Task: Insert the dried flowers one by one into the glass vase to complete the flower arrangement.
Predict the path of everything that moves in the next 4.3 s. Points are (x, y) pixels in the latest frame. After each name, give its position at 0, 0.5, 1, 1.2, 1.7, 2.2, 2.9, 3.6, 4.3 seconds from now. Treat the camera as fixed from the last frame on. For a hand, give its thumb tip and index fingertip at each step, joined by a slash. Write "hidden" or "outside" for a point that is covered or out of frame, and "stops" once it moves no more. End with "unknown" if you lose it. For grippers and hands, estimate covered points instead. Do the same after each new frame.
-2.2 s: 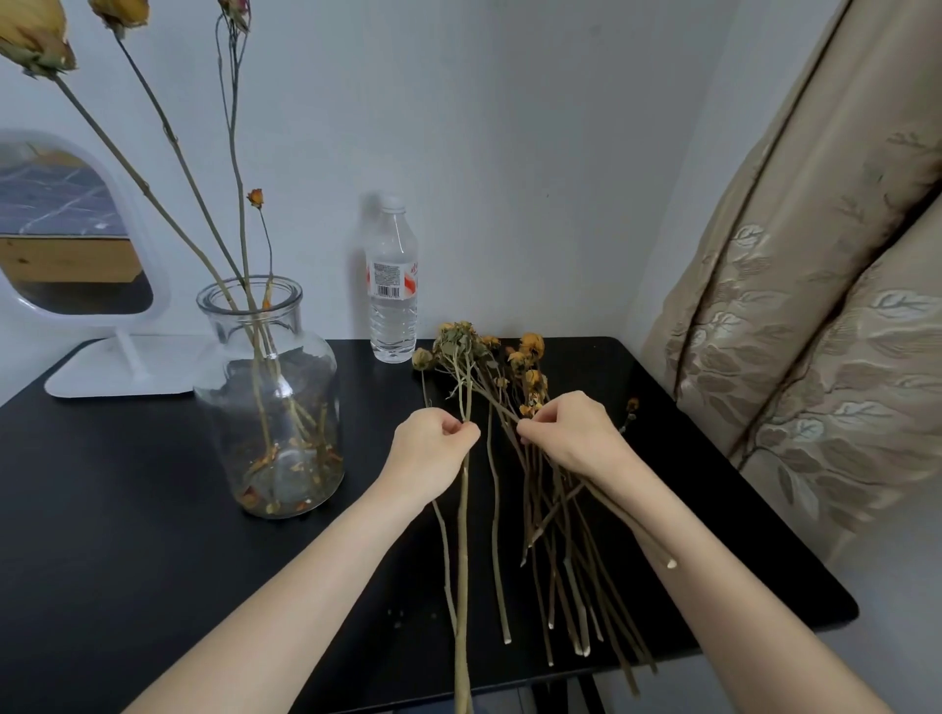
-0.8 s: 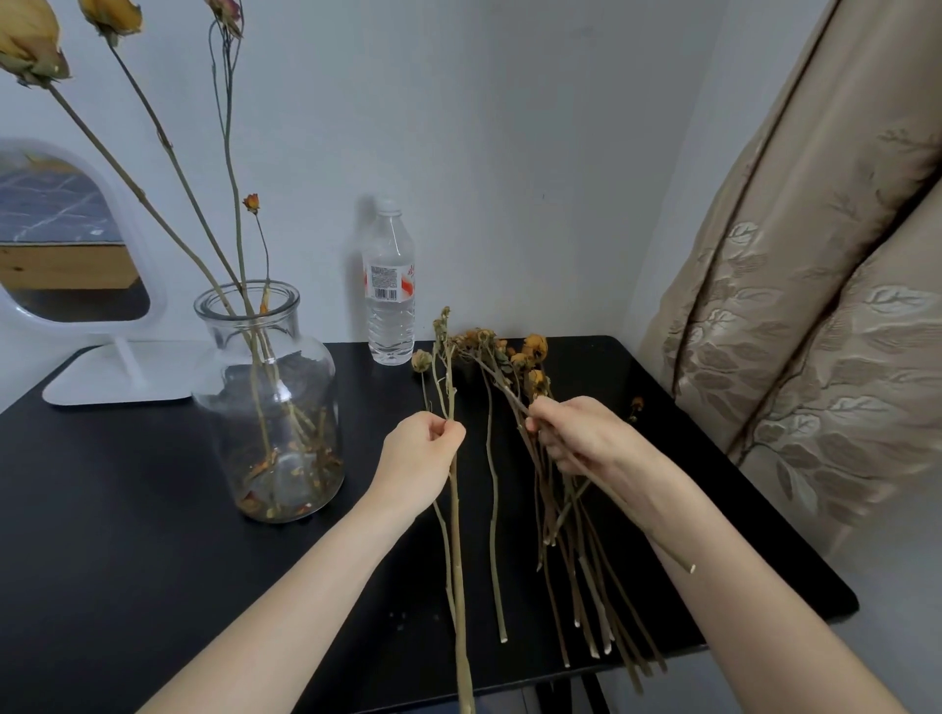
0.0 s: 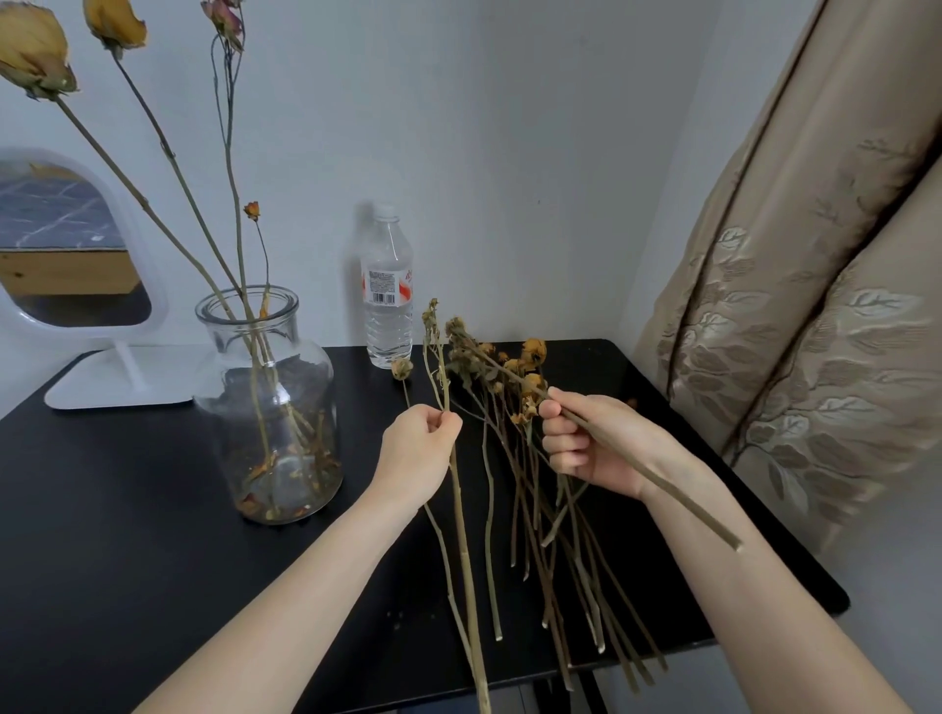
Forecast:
thick branching dried stem with leaves: (456, 486) (444, 456) (250, 168) outside outside outside (215, 225) (244, 272) (221, 289)
tall dried stem with a cluster of beige roses: (577, 420) (537, 418) (437, 156) (353, 13) outside (252, 22) (271, 173) (272, 242) (257, 263)
left hand: (448, 408)/(455, 424) (444, 394)/(451, 404) (229, 104)/(258, 122) outside outside outside (211, 232)/(218, 245) (238, 250)/(237, 262) (445, 458)/(426, 470)
right hand: (544, 392)/(553, 411) (519, 375)/(512, 410) (432, 149)/(416, 196) (347, 35)/(322, 91) outside (252, 98)/(241, 149) (252, 235)/(257, 241) (249, 221)/(256, 249) (477, 378)/(476, 381)

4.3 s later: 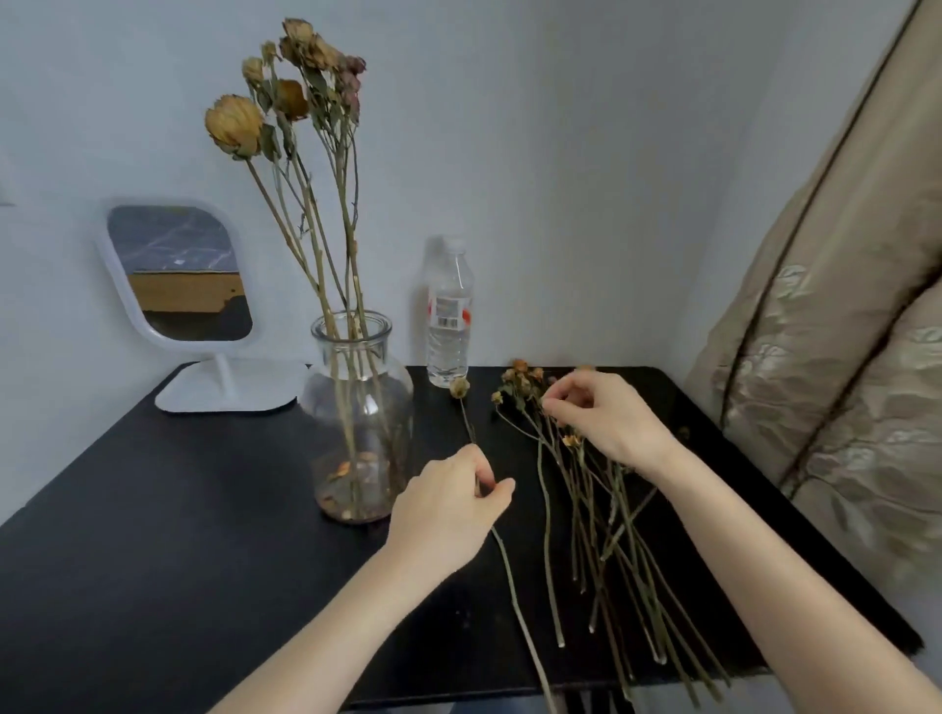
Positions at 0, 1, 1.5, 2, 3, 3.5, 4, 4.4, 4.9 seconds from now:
long-stemmed pale greenish dried rose: (500, 545) (493, 541) (478, 546) (488, 520) (323, 161) outside (275, 103) (329, 227) (347, 272)
large yellow dried rose: hidden (620, 528) (636, 502) (627, 477) (492, 202) (462, 29) (399, 154) (372, 243) (362, 287)
left hand: (513, 470)/(493, 481) (482, 486)/(471, 499) (478, 489)/(470, 506) (509, 453)/(499, 479) (318, 144)/(346, 181) outside (277, 103)/(303, 141) (335, 239)/(346, 263) (348, 296)/(329, 334)
right hand: (541, 399)/(540, 401) (603, 482)/(613, 495) (608, 456)/(612, 468) (600, 422)/(597, 437) (493, 196)/(475, 215) (457, 61)/(436, 78) (396, 167)/(383, 190) (366, 261)/(370, 284) (350, 304)/(358, 321)

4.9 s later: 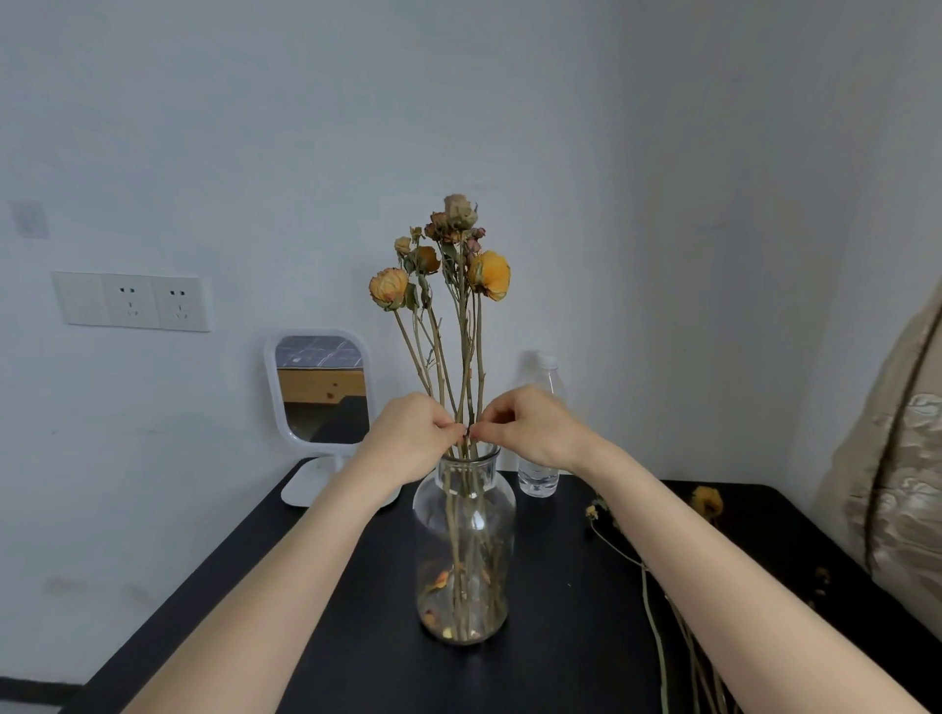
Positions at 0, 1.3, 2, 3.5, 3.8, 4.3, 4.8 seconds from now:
large yellow dried rose: (478, 412) (493, 428) stops
short dried stem with a pink-yellow bud: hidden (692, 652) (721, 654) (693, 658) (661, 591) (485, 392) (427, 318)
dried stem with a dark orange bud: (772, 673) (772, 673) (785, 660) (782, 633) (739, 560) (582, 366) (523, 294)
left hand: (464, 418)/(446, 452) (671, 616)/(642, 614) (752, 635)/(726, 628) (708, 591)/(699, 617) (664, 533)/(658, 552) (486, 337)/(503, 351) (417, 272)/(433, 283)
right hand: (466, 426)/(471, 441) (731, 580)/(727, 572) (766, 635)/(805, 676) (766, 598)/(768, 628) (717, 522)/(712, 550) (573, 349)/(564, 380) (515, 286)/(504, 313)

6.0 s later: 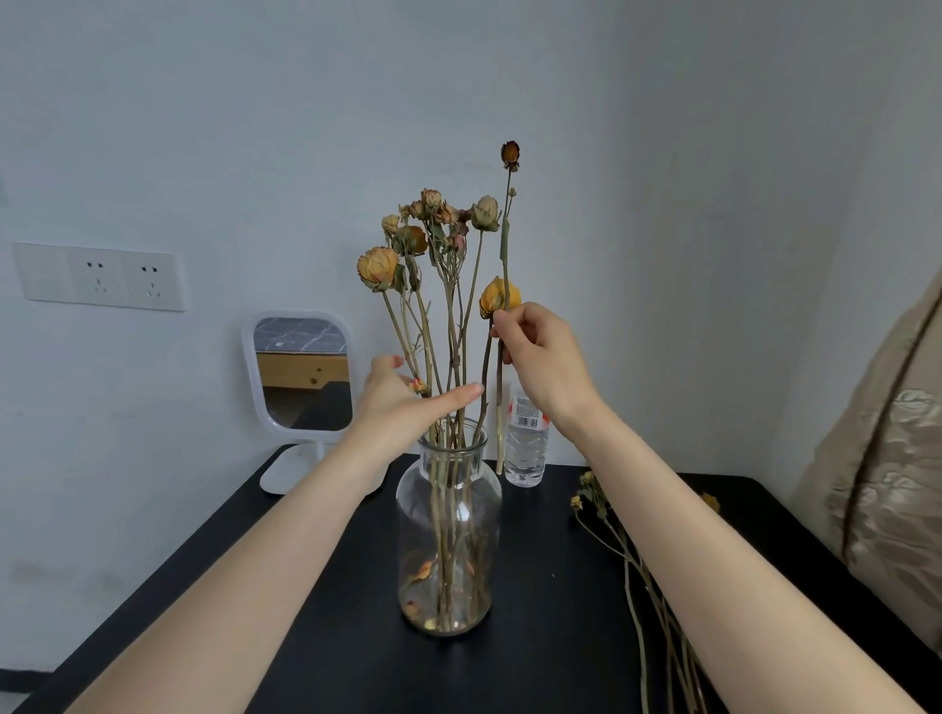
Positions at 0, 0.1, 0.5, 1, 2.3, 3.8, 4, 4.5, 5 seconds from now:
large yellow dried rose: (481, 420) (481, 420) (466, 414) (450, 409) (471, 415) stops
dried stem with a dark orange bud: (503, 309) (504, 304) (511, 287) (496, 285) (470, 450) stops
curved dried stem with small yellow blossoms: hidden hidden hidden hidden hidden (687, 654) (687, 654) (695, 655) (703, 675)
left hand: (479, 379)/(406, 355) (494, 378)/(428, 357) (484, 387)/(475, 378) (462, 384)/(462, 379) (440, 428)/(407, 404) (665, 613)/(650, 639) (663, 602)/(653, 630) (664, 603)/(654, 630) (667, 611)/(658, 635)
right hand: (498, 306)/(495, 335) (499, 302)/(494, 330) (502, 293)/(493, 322) (483, 301)/(476, 328) (514, 425)/(520, 432) (695, 619)/(709, 634) (699, 613)/(710, 632) (702, 608)/(709, 629) (677, 609)/(692, 624)

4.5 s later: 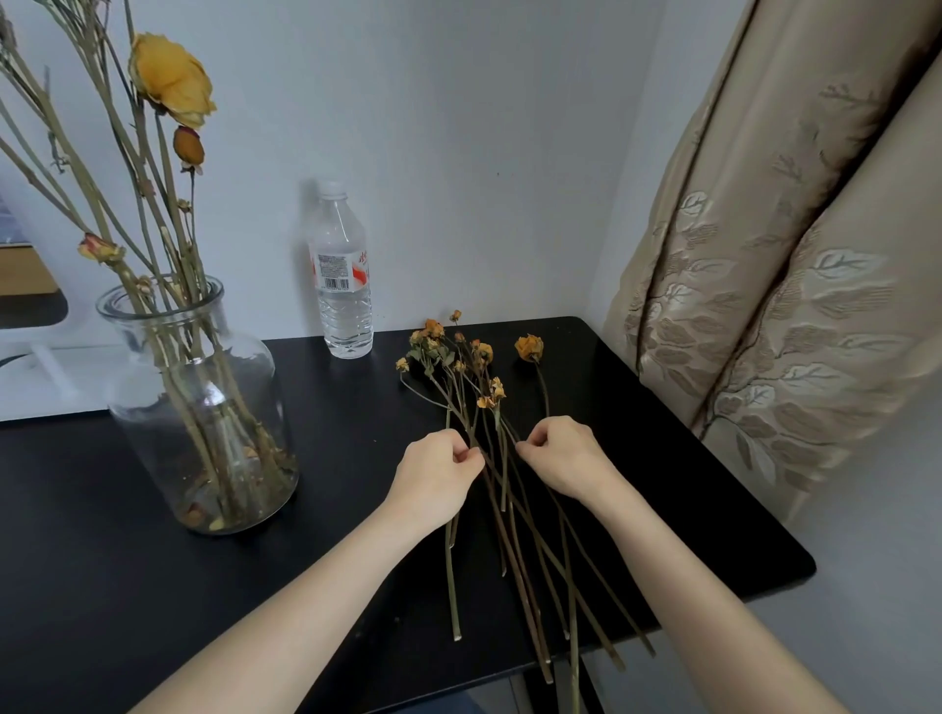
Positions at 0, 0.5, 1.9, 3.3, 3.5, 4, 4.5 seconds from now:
thin forked dried stem with a small orange rose: (471, 439) (473, 445) (450, 417) (391, 420) (347, 351) outside outside
curved dried stem with small yellow blossoms: (506, 478) (513, 493) (534, 460) (519, 423) (472, 433) (230, 174) (177, 55)
left hand: (477, 442)/(468, 468) (480, 448)/(472, 471) (455, 416)/(443, 450) (392, 410)/(402, 441) (345, 360)/(356, 394) (5, 96)/(70, 140) (1, 76)/(58, 122)
right hand: (515, 437)/(520, 453) (494, 443)/(506, 453) (514, 426)/(519, 444) (486, 384)/(486, 393) (438, 327)/(437, 345) (226, 41)/(215, 75) outside

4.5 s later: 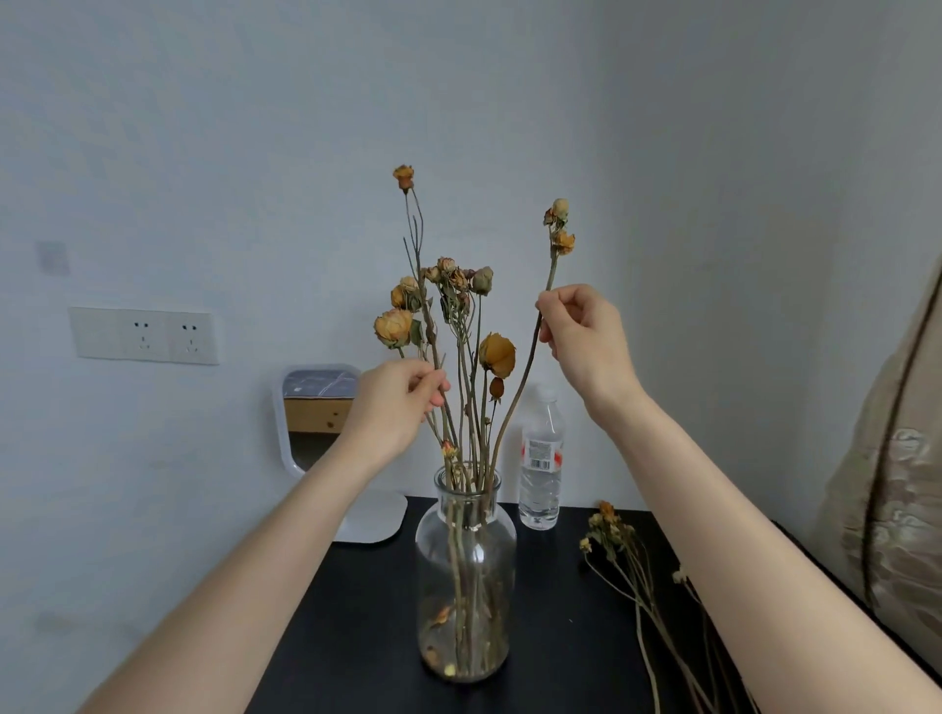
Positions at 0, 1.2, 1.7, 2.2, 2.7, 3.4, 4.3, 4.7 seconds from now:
thin forked dried stem with a small orange rose: (431, 331) (465, 503) stops
curved dried stem with small yellow blossoms: (527, 361) (531, 354) (521, 384) (491, 431) (476, 480) (479, 523) stops
wavy green dried flower stem: (640, 630) (640, 630) (640, 630) (640, 630) (640, 630) (640, 630) (640, 630) (670, 667)
left hand: (434, 365)/(448, 383) (477, 494)/(434, 449) (497, 515)/(470, 488) (497, 515)/(468, 489) (496, 515)/(471, 493) (495, 523)/(459, 487) (654, 664)/(628, 653) (649, 647)/(622, 655)
right hand: (546, 293)/(539, 310) (555, 304)/(546, 314) (532, 348)/(524, 357) (491, 402)/(490, 414) (470, 444)/(480, 449) (504, 466)/(518, 470) (679, 637)/(691, 632) (662, 646)/(674, 649)

